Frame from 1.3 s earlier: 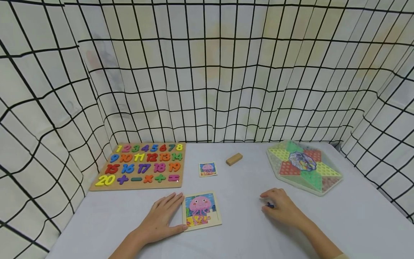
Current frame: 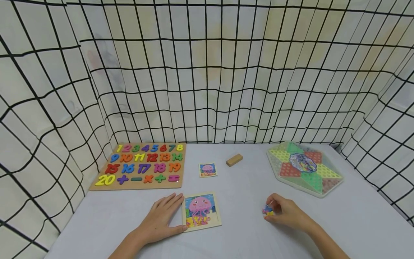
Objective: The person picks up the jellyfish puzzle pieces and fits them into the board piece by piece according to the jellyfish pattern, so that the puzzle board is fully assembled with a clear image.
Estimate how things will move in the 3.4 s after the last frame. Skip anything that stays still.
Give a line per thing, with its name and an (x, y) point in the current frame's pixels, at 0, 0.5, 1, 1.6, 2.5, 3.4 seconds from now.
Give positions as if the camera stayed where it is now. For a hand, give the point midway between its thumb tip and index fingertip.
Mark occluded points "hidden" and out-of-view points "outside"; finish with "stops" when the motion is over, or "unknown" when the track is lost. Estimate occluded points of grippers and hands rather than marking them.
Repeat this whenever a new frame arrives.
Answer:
small colorful jigsaw puzzle piece: (268, 212) (258, 210) (246, 204) (232, 204) (213, 217) (213, 218)
right hand: (258, 210) (247, 205) (235, 201) (222, 201) (206, 209) (205, 212)

